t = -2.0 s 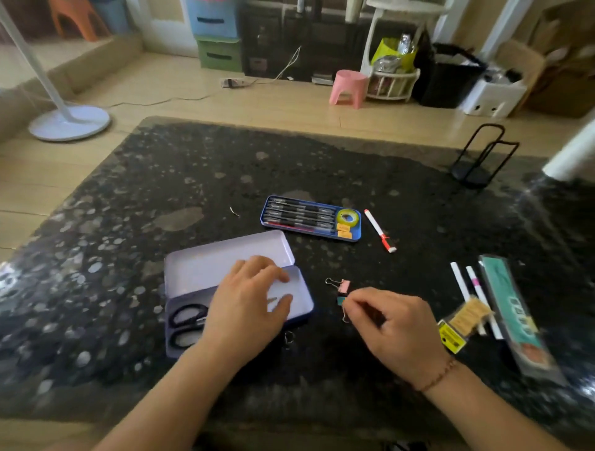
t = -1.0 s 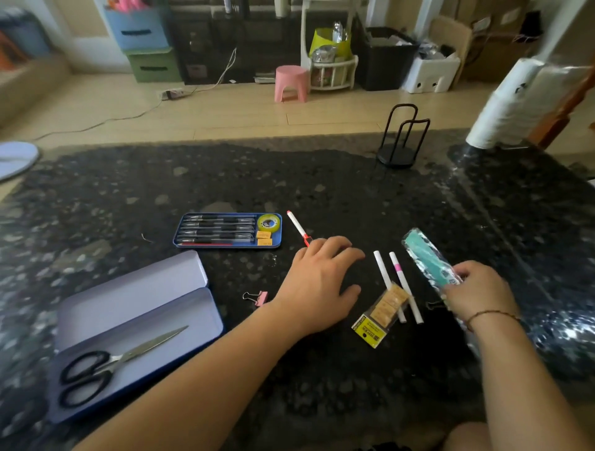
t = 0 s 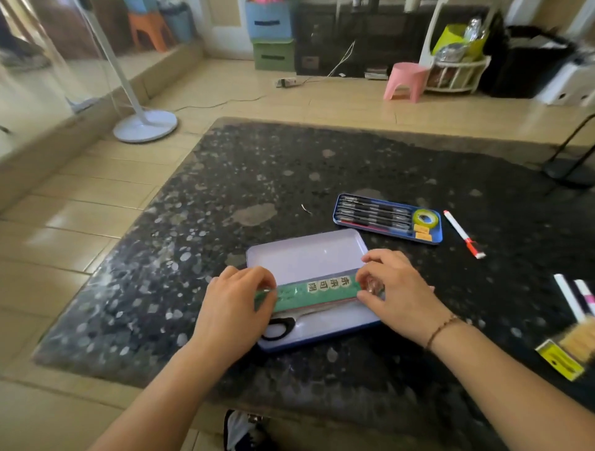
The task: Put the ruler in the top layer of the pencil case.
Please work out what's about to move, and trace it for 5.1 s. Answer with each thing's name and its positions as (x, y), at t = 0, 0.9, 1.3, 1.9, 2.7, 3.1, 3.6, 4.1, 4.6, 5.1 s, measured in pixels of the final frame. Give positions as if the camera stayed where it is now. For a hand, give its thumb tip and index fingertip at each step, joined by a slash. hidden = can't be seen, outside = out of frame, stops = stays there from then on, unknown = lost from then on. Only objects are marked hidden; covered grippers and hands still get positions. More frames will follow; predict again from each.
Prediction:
black-handled scissors: (299, 315) (299, 315) (299, 315) (298, 314) (256, 260) (270, 267) (296, 318) (312, 317) (309, 316) (305, 319)
green ruler in plastic sleeve: (316, 291) (321, 295) (322, 293) (381, 267) (353, 295) (316, 297) (328, 291) (325, 293) stops
left hand: (275, 294)/(273, 289) (283, 324)/(274, 304) (268, 320)/(278, 298) (277, 299)/(277, 285) (249, 281)/(245, 260) (257, 287)/(259, 271) (291, 318)/(293, 308) (302, 319)/(300, 308) (279, 312)/(281, 302) (287, 315)/(285, 300)
right hand: (358, 295)/(358, 286) (382, 303)/(382, 287) (295, 325)/(296, 325) (413, 280)/(416, 277) (380, 319)/(383, 290) (333, 306)/(332, 285) (370, 283)/(375, 272) (364, 277)/(364, 271) (363, 279)/(364, 271) (367, 282)/(367, 273)

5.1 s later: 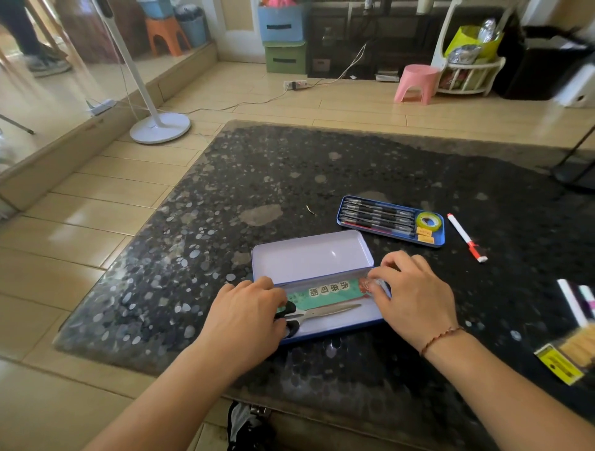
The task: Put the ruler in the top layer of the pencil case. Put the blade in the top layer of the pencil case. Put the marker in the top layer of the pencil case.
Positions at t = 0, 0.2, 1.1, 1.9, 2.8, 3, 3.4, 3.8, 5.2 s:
yellow blade packet: (570, 354) (570, 354) outside (533, 343) (342, 314) (346, 314) (350, 314) hidden (350, 310)
white marker with orange band: (575, 305) (575, 305) (575, 305) (575, 305) (575, 305) (575, 305) (575, 305) (575, 305) (301, 270)
white marker with pink band: (589, 299) (589, 299) (589, 299) (589, 299) (589, 299) (589, 299) (589, 299) (589, 299) (299, 291)
left hand: (288, 311)/(287, 297) (291, 324)/(281, 304) (588, 381)/(572, 342) (472, 332)/(471, 315) (311, 308)/(308, 307) (311, 312)/(315, 303) (320, 310)/(336, 302) (405, 319)/(415, 310) (265, 264)/(279, 262)
right hand: (367, 282)/(368, 273) (367, 282)/(369, 269) outside/(581, 301) (508, 335)/(502, 332) (352, 298)/(351, 298) (354, 297)/(352, 292) (364, 325)/(361, 315) (519, 311)/(522, 303) (330, 272)/(321, 265)

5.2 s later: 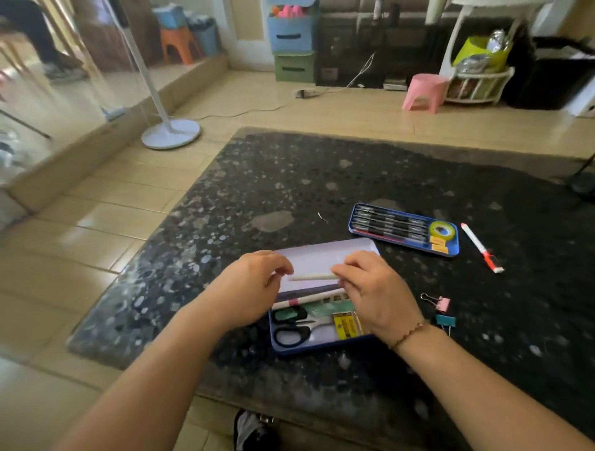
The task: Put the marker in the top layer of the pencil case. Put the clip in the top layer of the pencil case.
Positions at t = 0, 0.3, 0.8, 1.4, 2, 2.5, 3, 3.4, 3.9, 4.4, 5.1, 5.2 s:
yellow blade packet: (353, 324) (353, 324) (353, 324) (353, 324) (353, 324) (353, 324) (353, 324) (353, 324) (353, 324) (389, 321) (361, 326) (357, 326)
white marker with orange band: (314, 277) (371, 282) (344, 295) (346, 293) (355, 292) (348, 293) (345, 294) (347, 292) (353, 292) (382, 291) stops
white marker with pink band: (311, 299) (320, 293) (334, 291) (345, 287) stops
white marker with red cap: (482, 247) (482, 247) (482, 247) (482, 247) (469, 237) (359, 330) (350, 328) (352, 299) (353, 298) (385, 301) stops
left hand: (278, 271)/(292, 269) (297, 294)/(300, 285) (310, 290)/(311, 284) (325, 291)/(339, 289) (336, 295)/(342, 291) (323, 300)/(334, 298) (330, 310)/(336, 302) (333, 293)/(335, 289) (329, 301)/(332, 291) (356, 325)/(376, 320) (319, 327)/(359, 329) (317, 330)/(350, 335)
right hand: (344, 280)/(334, 272) (398, 289)/(394, 278) (367, 297)/(368, 291) (348, 291)/(363, 287) (484, 250)/(480, 244) (376, 326)/(364, 318) (362, 318)/(356, 305) (363, 293)/(358, 285) (387, 285)/(384, 278) (433, 315)/(427, 299) (437, 311)/(430, 295) (438, 307)/(433, 292)

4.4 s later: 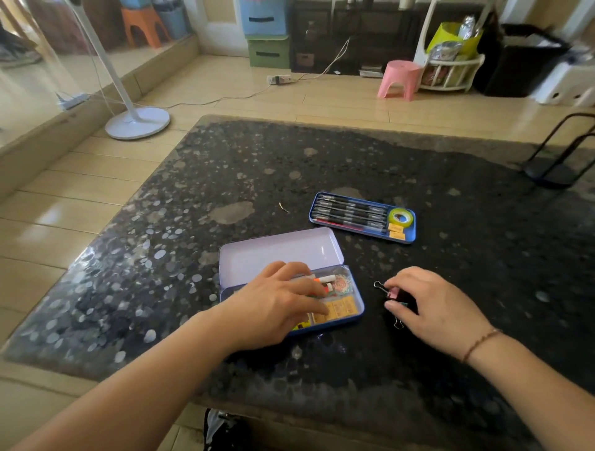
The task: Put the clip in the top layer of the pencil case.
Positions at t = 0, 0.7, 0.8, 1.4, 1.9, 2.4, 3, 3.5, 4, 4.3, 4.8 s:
yellow blade packet: (330, 312) (304, 317) (302, 317) (308, 318) (305, 318) hidden hidden hidden hidden (298, 322) (298, 322)
pink binder clip: (392, 292) (394, 290) (396, 289) (334, 306) (334, 309) (334, 318) stops
teal binder clip: (400, 319) (400, 319) (400, 319) (400, 319) (400, 319) (400, 319) (402, 314) (348, 300) (357, 305) (363, 317) (363, 317)
yellow binder clip: hidden hidden hidden hidden hidden hidden outside outside outside outside (564, 314)
left hand: (308, 315)/(328, 310) (271, 320)/(311, 320) (269, 323)/(302, 326) (297, 322)/(316, 324) (291, 319)/(308, 315) (322, 314)/(333, 312) (336, 315)/(336, 313) (334, 314)/(332, 308) (336, 307)/(337, 287) (338, 350)/(327, 256) (323, 337)/(324, 256)
right hand: (385, 302)/(381, 286) (390, 297)/(384, 282) (391, 294)/(385, 279) (328, 305)/(334, 287) (333, 294)/(345, 291) (404, 264)/(398, 257) (398, 317)/(403, 310) (347, 297)/(348, 297) (350, 300)/(353, 293) outside/(577, 305) (559, 333)/(534, 300)

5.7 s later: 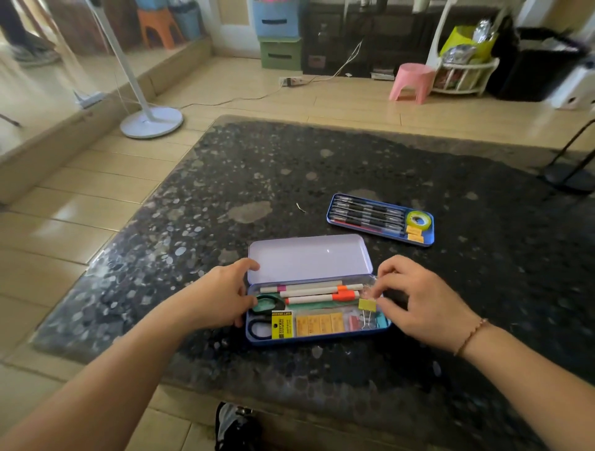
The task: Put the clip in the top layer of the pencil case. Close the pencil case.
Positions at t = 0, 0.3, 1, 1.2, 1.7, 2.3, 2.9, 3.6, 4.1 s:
blue hinged tin pencil case: (314, 286) (320, 284) (325, 282) (325, 282) (325, 282) (325, 282) (327, 280) (331, 304) (330, 302)
blue tray of pens and tape: (380, 219) (377, 217) (402, 219) (384, 244) (324, 306) (320, 305) (327, 305) hidden hidden
left hand: (257, 294)/(261, 266) (258, 288)/(269, 260) (282, 244)/(275, 202) (286, 243)/(282, 203) (292, 337)/(288, 257) (288, 339)/(289, 268) (237, 212)/(261, 225) (324, 334)/(320, 281) (304, 326)/(281, 278)
right hand: (375, 300)/(370, 297) (392, 246)/(402, 195) (415, 248)/(424, 177) (404, 279)/(403, 191) (347, 338)/(345, 256) (341, 327)/(334, 269) (446, 227)/(405, 222) (383, 307)/(377, 273) (370, 332)/(379, 288)

